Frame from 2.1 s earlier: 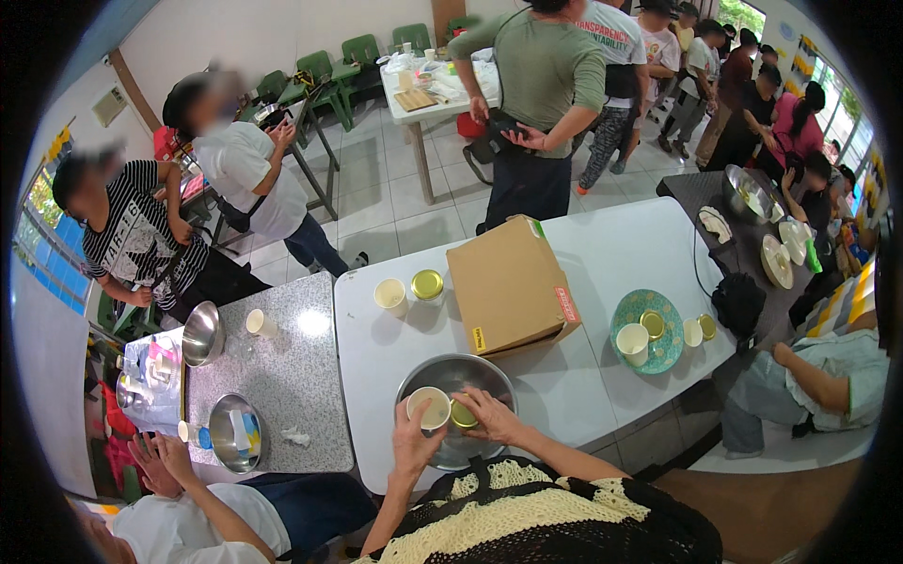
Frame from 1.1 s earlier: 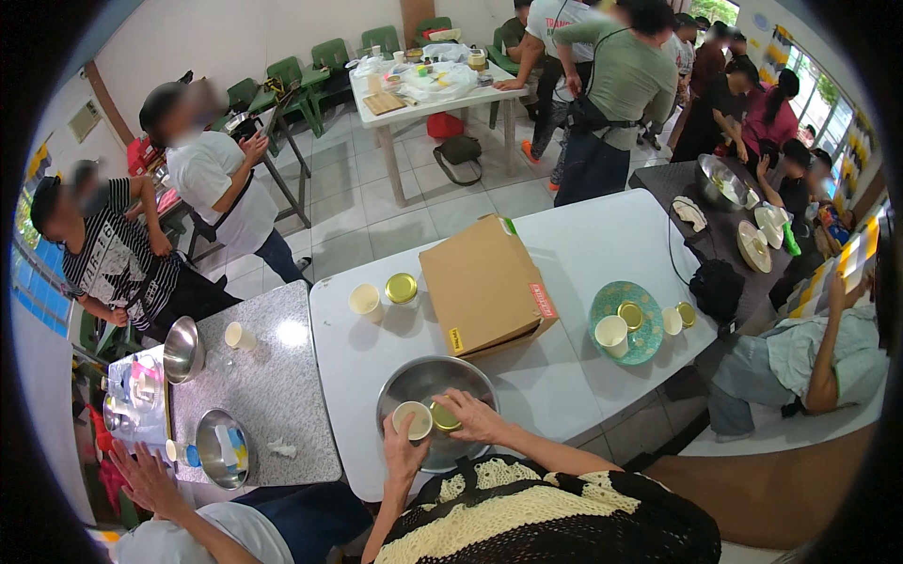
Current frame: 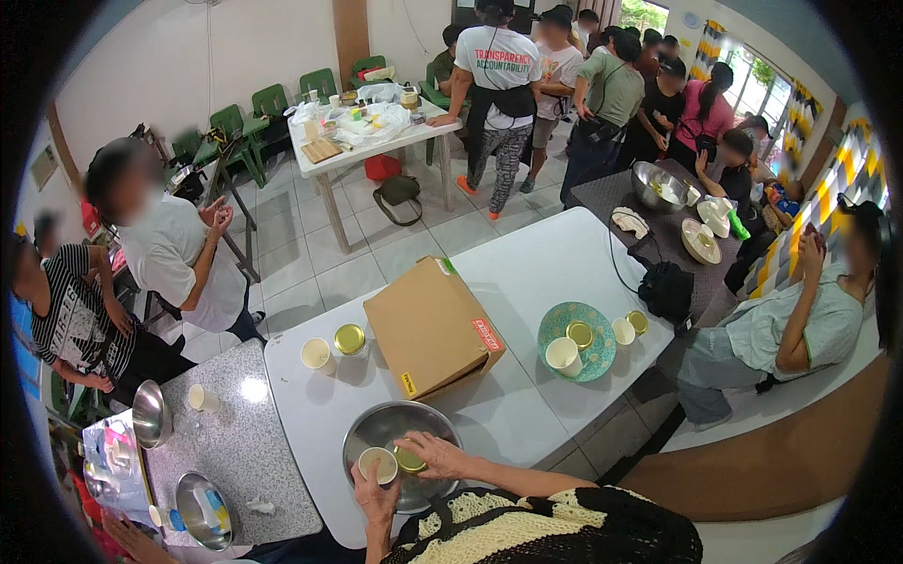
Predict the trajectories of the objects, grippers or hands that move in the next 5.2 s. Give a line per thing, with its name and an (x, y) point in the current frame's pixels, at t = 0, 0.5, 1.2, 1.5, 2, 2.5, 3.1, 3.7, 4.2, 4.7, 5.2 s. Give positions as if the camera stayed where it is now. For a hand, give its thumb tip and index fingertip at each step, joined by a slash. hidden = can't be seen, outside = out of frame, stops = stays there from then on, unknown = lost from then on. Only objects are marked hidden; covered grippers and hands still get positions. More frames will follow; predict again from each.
white paper cup: (377, 465) (377, 466) (379, 465) (379, 466) (379, 464) (376, 466) (335, 467) (362, 468) (381, 467) (373, 470) (380, 465)
left hand: (396, 478)/(377, 460) (396, 476)/(379, 461) (398, 471)/(360, 454) (398, 472)/(361, 453) (398, 472)/(362, 451) (394, 474)/(356, 453) (363, 472)/(318, 456) (382, 478)/(344, 453) (390, 474)/(354, 449) (390, 478)/(354, 453) (397, 473)/(362, 451)

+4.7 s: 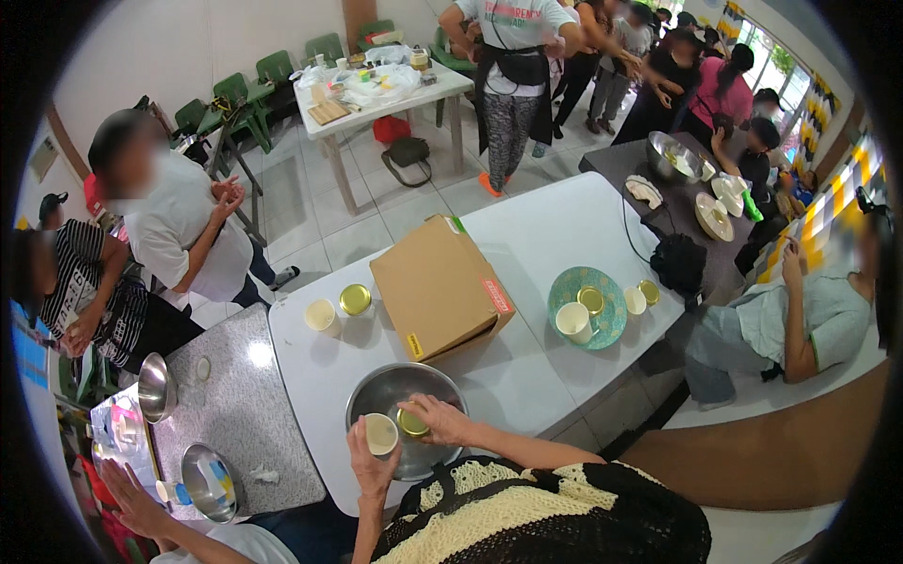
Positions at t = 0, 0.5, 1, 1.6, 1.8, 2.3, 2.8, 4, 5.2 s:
white paper cup: (378, 434) (385, 429) (367, 433) (366, 427) (365, 428) (365, 432) (360, 435) (363, 426) (351, 432)
glass jar with gold lid: (413, 420) (416, 417) (396, 420) (396, 416) (397, 417) (390, 417) (390, 417) (388, 425) (378, 421)
left hand: (395, 443)/(359, 417) (402, 438)/(367, 415) (384, 440)/(346, 420) (383, 435)/(348, 412) (384, 435)/(348, 412) (384, 441)/(347, 418) (378, 442)/(340, 419) (379, 438)/(342, 413) (369, 439)/(334, 416)
right hand: (419, 438)/(400, 403) (426, 437)/(402, 401) (406, 438)/(382, 405) (406, 436)/(383, 400) (404, 435)/(382, 401) (434, 363)/(433, 355) (415, 394)/(418, 373) (399, 437)/(377, 405) (415, 392)/(418, 355)

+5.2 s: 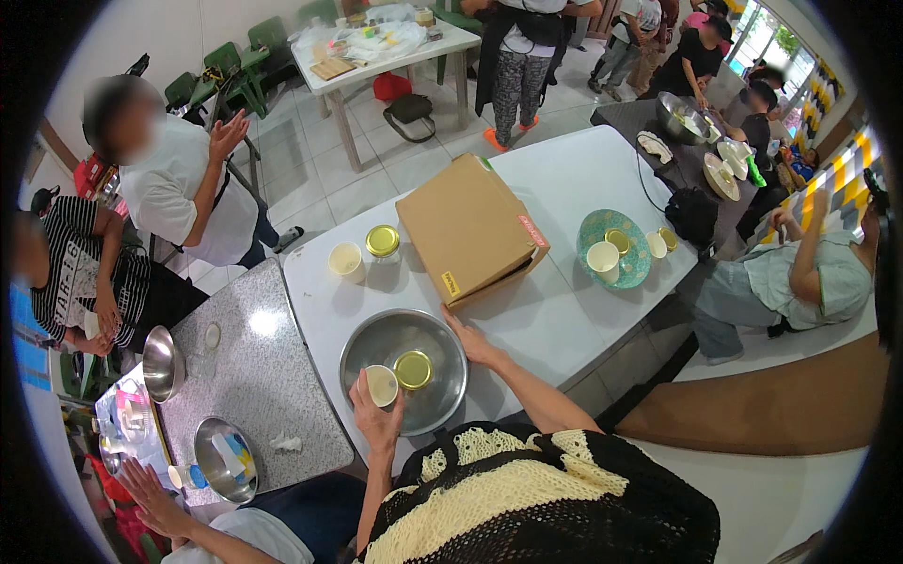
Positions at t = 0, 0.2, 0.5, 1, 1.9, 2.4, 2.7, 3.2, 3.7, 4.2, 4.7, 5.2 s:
right hand: (440, 340)/(442, 301) (443, 339)/(445, 302) (448, 338)/(454, 301) (452, 335)/(451, 302) (461, 321)/(455, 309) (429, 393)/(393, 357) (420, 387)/(398, 353) (454, 320)/(451, 305) (453, 317)/(460, 297) (461, 315)/(460, 301) (475, 312)/(472, 314) (421, 394)/(395, 361)

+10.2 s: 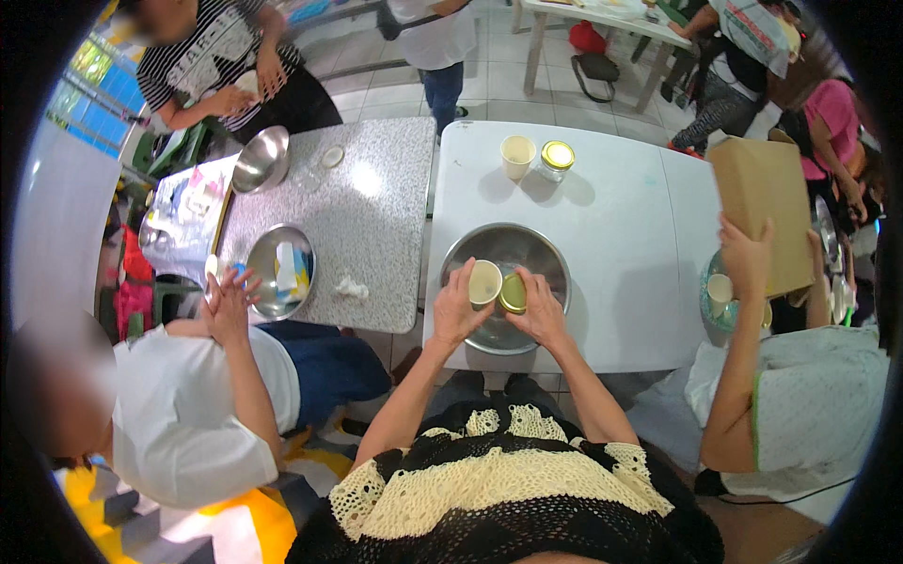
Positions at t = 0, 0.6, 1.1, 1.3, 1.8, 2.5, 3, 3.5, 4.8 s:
white paper cup: (483, 282) (496, 274) (527, 274) (524, 268) (520, 269) (520, 265) (518, 273) (513, 286) (503, 300)
glass jar with gold lid: (514, 292) (524, 288) (552, 284) (550, 277) (552, 277) (537, 295) (532, 302) hidden hidden
left hand: (491, 300)/(472, 257) (501, 296)/(488, 250) (531, 295)/(516, 249) (531, 289)/(511, 246) (528, 292)/(509, 245) (529, 309)/(544, 264) (526, 296)/(527, 280) (520, 312)/(520, 301) (517, 317)/(516, 303)
right hand: (510, 315)/(520, 271) (517, 309)/(536, 265) (547, 304)/(563, 259) (544, 298)/(558, 254) (543, 298)/(556, 254) (535, 318)/(542, 277) (525, 317)/(539, 286) (527, 316)/(536, 291) (511, 305)/(508, 292)

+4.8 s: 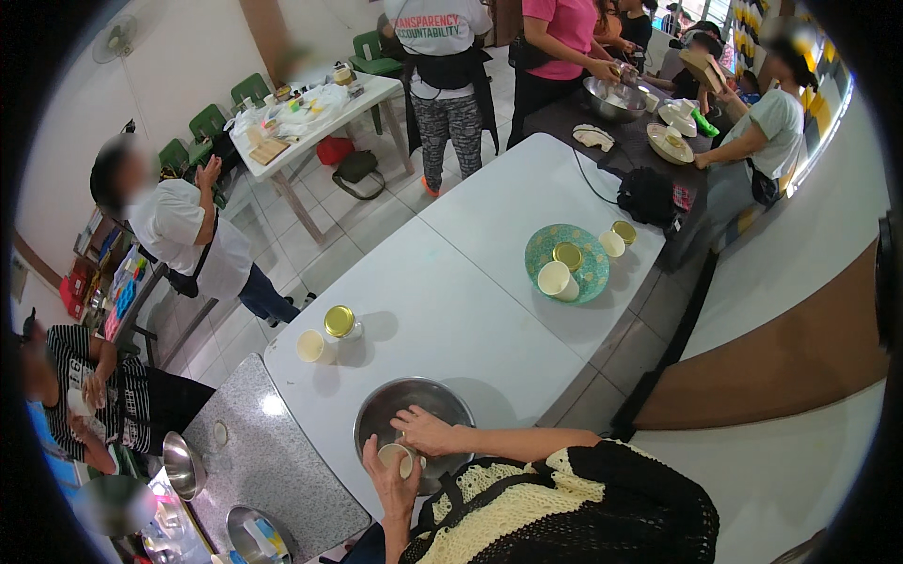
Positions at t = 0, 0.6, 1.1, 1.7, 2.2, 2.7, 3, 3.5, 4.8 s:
white paper cup: (395, 461) (403, 457) (410, 454) (414, 452) (413, 459) (403, 456) (399, 456) (398, 449) (405, 454)
glass jar with gold lid: hidden hidden (417, 427) (417, 427) (424, 434) (428, 439) (430, 441) hidden (411, 424)
left hand: (417, 462)/(405, 456) (427, 457)/(414, 448) (427, 455)/(417, 450) (431, 455)/(420, 446) (434, 460)/(412, 447) (422, 459)/(396, 445) (417, 458)/(390, 444) (417, 457)/(397, 437) (425, 465)/(407, 440)
right hand: (414, 449)/(404, 442) (390, 473)/(356, 450) outside/(729, 516) (502, 522)/(491, 481) (392, 432)/(393, 426) (396, 433)/(410, 429) (398, 435)/(412, 431) (436, 460)/(409, 435) (423, 441)/(403, 432)

